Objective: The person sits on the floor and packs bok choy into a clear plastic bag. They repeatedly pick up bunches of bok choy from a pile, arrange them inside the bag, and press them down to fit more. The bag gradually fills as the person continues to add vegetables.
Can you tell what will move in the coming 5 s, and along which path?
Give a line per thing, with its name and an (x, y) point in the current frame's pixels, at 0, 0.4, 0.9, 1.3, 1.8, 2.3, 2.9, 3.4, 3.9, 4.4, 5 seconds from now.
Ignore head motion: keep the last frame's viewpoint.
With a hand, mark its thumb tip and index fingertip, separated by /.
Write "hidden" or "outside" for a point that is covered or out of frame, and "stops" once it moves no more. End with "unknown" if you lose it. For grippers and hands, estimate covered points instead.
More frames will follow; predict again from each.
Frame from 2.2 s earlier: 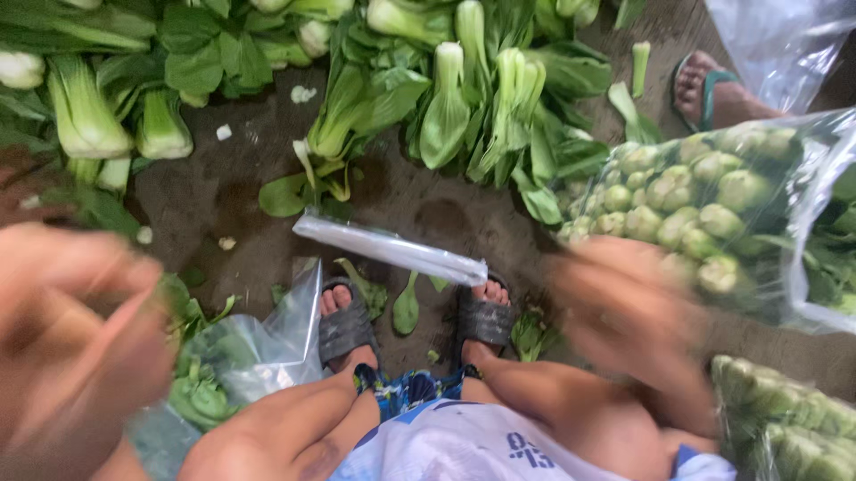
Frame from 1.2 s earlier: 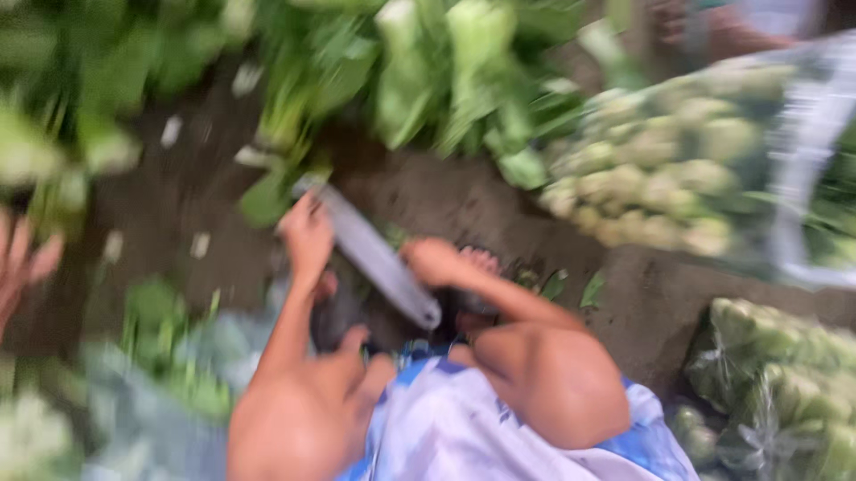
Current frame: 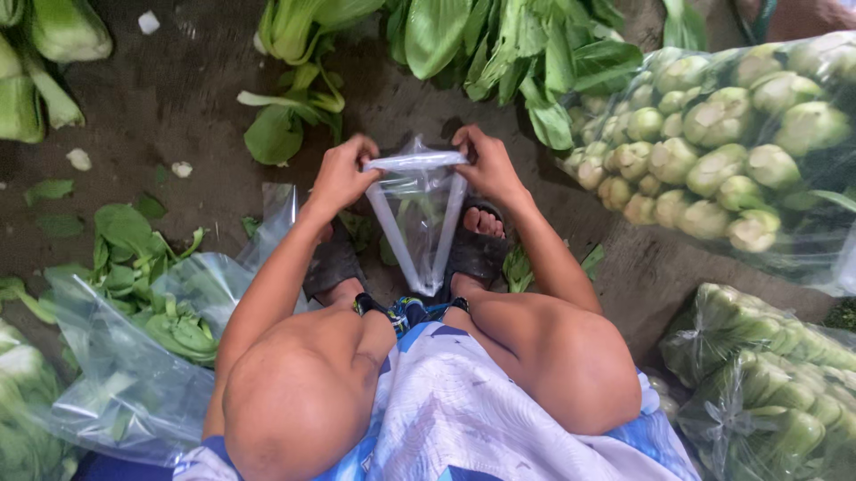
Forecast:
clear plastic bag with rolled rim: (416, 214) (414, 211) (381, 160) (375, 152) (383, 178) (364, 160) (360, 128) (341, 148) stops
long leafy bok choy: (305, 20) (305, 20) (305, 20) (305, 20) (305, 20) outside (206, 88) outside stops
bok choy with broad leaf: (436, 29) (436, 29) (436, 29) (436, 29) (436, 29) (436, 29) (436, 29) (436, 29) (319, 155) (275, 172) (294, 210)
bok choy with ragged leaves: (508, 40) (508, 40) (508, 40) (508, 40) (508, 40) (508, 40) (508, 40) (508, 40) (508, 40) (481, 75) (334, 189)
left hand: (392, 167)/(383, 150) (380, 162)/(368, 151) (367, 222)/(360, 217) (374, 211)/(368, 202) (371, 231)/(353, 245) (304, 45)/outside (72, 99)/(136, 69) (40, 143)/(72, 141) (290, 146)/(283, 93) (257, 148)/(280, 83) (277, 153)/(342, 133)
right hand: (449, 164)/(453, 139) (444, 166)/(450, 135) (415, 237)/(412, 225) (421, 214)/(414, 205) (447, 223)/(459, 220) (437, 176)/(442, 147) (396, 168)/(387, 144) outside (316, 49)/(298, 8) (459, 34)/outside outside

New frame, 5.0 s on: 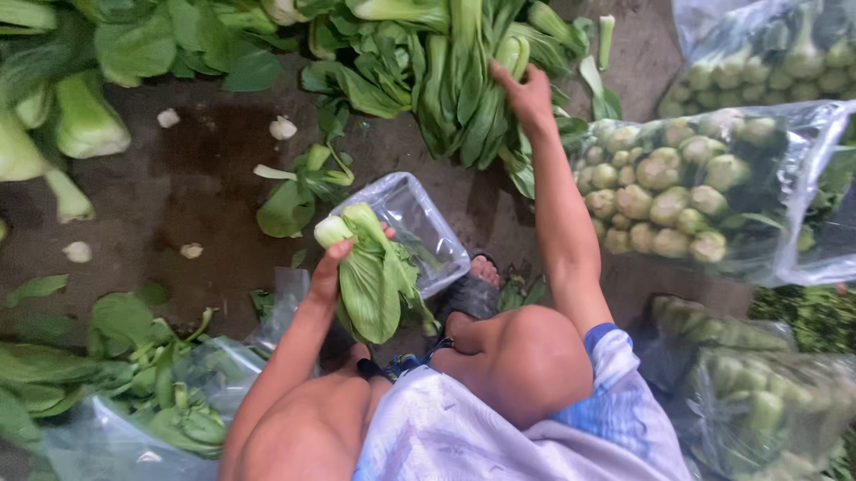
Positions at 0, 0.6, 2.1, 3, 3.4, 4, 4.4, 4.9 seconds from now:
clear plastic bag with rolled rim: (415, 230) (415, 230) (397, 226) (407, 226) (409, 234) (396, 235) stops
bok choy with broad leaf: (361, 278) (404, 267) (381, 244) (397, 274) stops
bok choy with ragged leaves: (385, 257) (431, 253) (393, 224) (407, 235) stops
thick-stemmed bok choy: (498, 91) (478, 226) (421, 214) (417, 208) stops
small slender bok choy: hidden hidden hidden hidden (383, 95) (358, 208) (305, 207) (349, 124)
small pale bok choy: hidden hidden hidden hidden hidden hidden (366, 34) (375, 96)
left hand: (353, 231)/(390, 210) (402, 241)/(409, 224) (362, 194)/(339, 184) (374, 213)/(355, 198) (376, 254)/(352, 251) (361, 216)/(340, 167) (328, 188)/(305, 176) (280, 68)/(223, 23)
right hand: (479, 39)/(497, 34) (457, 231)/(455, 203) (392, 206)/(391, 158) (395, 196)/(388, 180) (391, 121)/(380, 92) (373, 203)/(364, 182) (379, 57)/outside (344, 103)/(344, 91)

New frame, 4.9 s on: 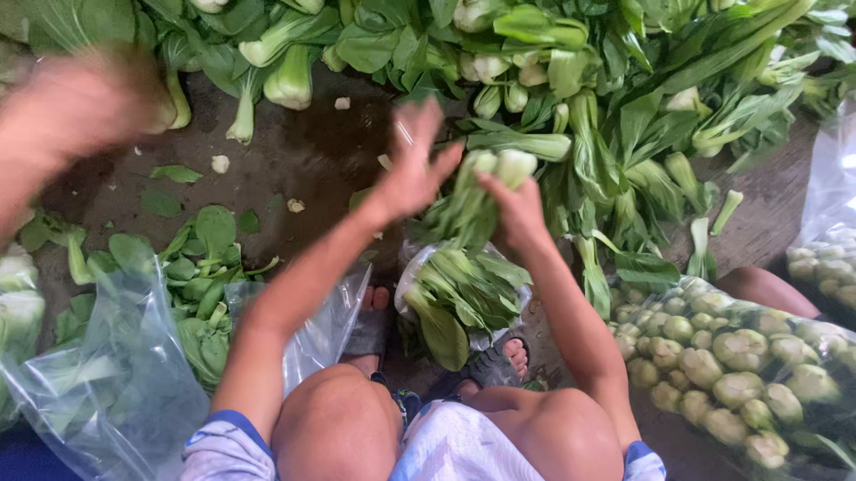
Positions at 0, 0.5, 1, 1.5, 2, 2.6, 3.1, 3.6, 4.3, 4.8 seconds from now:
small slender bok choy: (468, 190) (565, 180) hidden hidden hidden hidden hidden hidden hidden hidden
small pale bok choy: (503, 180) (605, 177) (584, 176) hidden hidden hidden hidden hidden hidden hidden
large bok choy: hidden (363, 41) (401, 214) (504, 272) (498, 297) (494, 293) (525, 288) (565, 315) (510, 306) (505, 359)
plump bok choy: hidden hidden hidden hidden (418, 77) (372, 196) (493, 260) (537, 278) (509, 259) (506, 300)
plump bok choy: hidden hidden hidden hidden hidden hidden hidden (453, 86) (468, 270) (459, 329)
left hand: (444, 128)/(418, 77) (380, 73)/(335, 19) (416, 235)/(387, 171) unknown
right hand: (474, 173)/(478, 163) (584, 163)/(606, 151) (474, 243)/(515, 164) (484, 290)/(487, 247) (484, 319)/(483, 268) (492, 306)/(484, 232) (545, 286)/(519, 249) (601, 324)/(560, 258) (499, 331)/(538, 256) (504, 413)/(532, 281)

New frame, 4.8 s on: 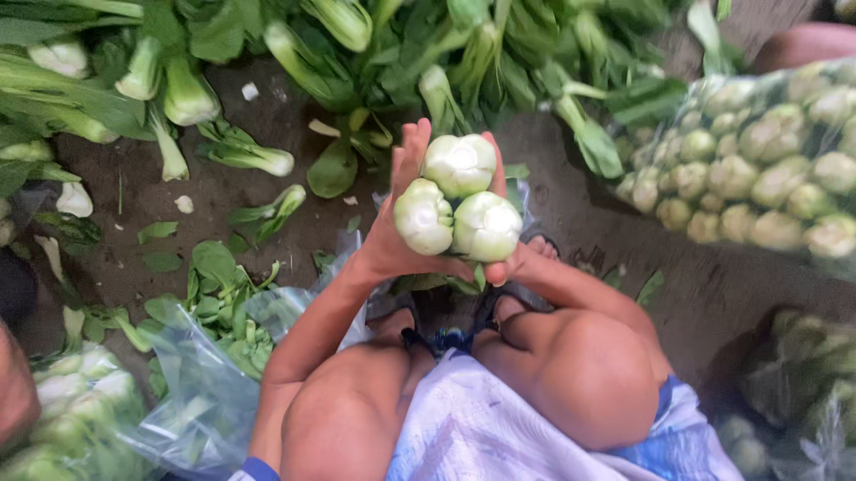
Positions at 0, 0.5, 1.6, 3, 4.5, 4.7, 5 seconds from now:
clear plastic bag with rolled rim: hidden (463, 220) (425, 196) (441, 215) (445, 202) stops
large bok choy: (486, 227) (372, 217) (445, 231) (458, 234) stops
plump bok choy: (459, 164) (336, 175) (444, 201) (466, 189) (463, 181) stops
plump bok choy: (423, 218) (318, 225) (442, 218) (460, 214) (475, 208) stops
slender dark-leaved bok choy: (439, 100) (439, 100) (439, 100) (439, 100) hidden hidden (268, 144)
left hand: (467, 271)/(416, 153) (395, 245)/(328, 165) (446, 248)/(464, 181) (484, 215)/(477, 163) unknown
right hand: (491, 278)/(487, 133) (442, 261)/(456, 185) (489, 210)/(495, 212) (495, 174)/(482, 179) (479, 158)/(480, 148) (482, 174)/(478, 150) (477, 180)/(476, 149)

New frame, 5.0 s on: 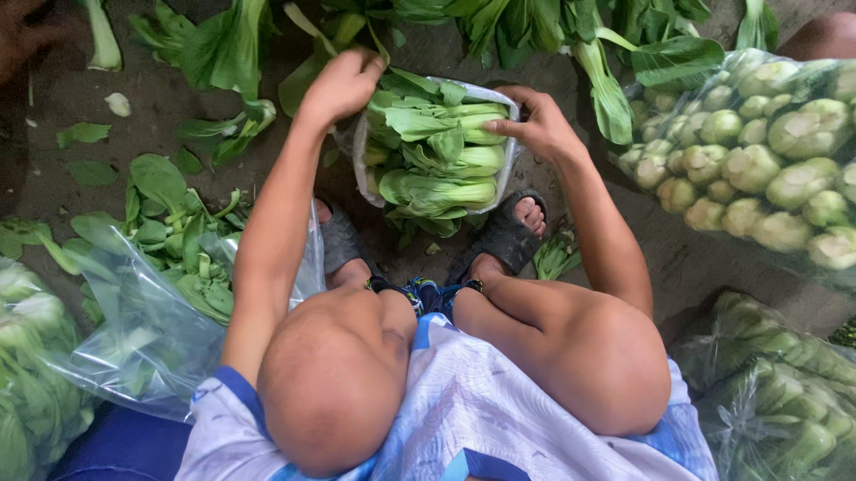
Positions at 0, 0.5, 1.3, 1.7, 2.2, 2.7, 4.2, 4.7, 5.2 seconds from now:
small bok choy: hidden hidden hidden hidden hidden (572, 69) (606, 52) (249, 14) (417, 42)
pair of bok choy heads: hidden hidden hidden hidden hidden hidden hidden outside (480, 17)
left hand: (375, 60)/(366, 77) (399, 88)/(402, 78) (365, 119)/(351, 89) (381, 193)/(359, 179) (406, 191)/(394, 186) (446, 51)/(421, 27) unknown
right hand: (478, 126)/(481, 89) (475, 126)/(489, 101) (437, 157)/(432, 111) (471, 203)/(493, 176) (511, 180)/(536, 162) (562, 91)/(591, 45) (579, 42)/(607, 16) outside (466, 67)/outside

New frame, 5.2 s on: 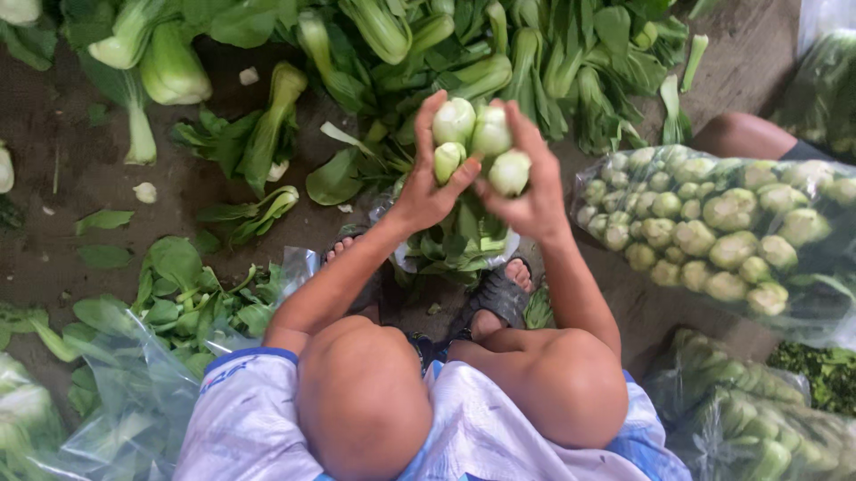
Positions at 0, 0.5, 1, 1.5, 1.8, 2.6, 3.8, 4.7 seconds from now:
clear plastic bag with rolled rim: (452, 240) (452, 240) (452, 240) (452, 240) (452, 240) (454, 207) (461, 222) (455, 226)
slender dark-leaved bok choy: (267, 127) (267, 127) (267, 127) (267, 127) (267, 127) (267, 127) (267, 127) (287, 102)
small bok choy: (449, 163) (461, 210) (440, 196) (452, 226) (460, 230) (451, 260) (450, 258) (441, 262)
pale-stemmed bok choy: (453, 123) (463, 177) (440, 161) (459, 191) (464, 196) (449, 249) stops
pair of bok choy heads: (500, 150) (505, 203) (490, 176) (497, 206) (499, 214) (461, 253) (463, 254) (453, 262)
left hand: (467, 158)/(431, 92) (455, 237)/(445, 148) (437, 216)/(411, 126) (434, 241)/(459, 159) (461, 240)/(473, 162) (397, 257)/(388, 252) (407, 207)/(402, 200) (322, 112)/(263, 63)
right hand: (487, 180)/(517, 104) (467, 232)/(516, 158) (455, 224)/(507, 126) (459, 252)/(514, 150) (455, 257)/(507, 167) (440, 274)/(430, 223) (418, 257)/(412, 230) (488, 149)/(465, 109)

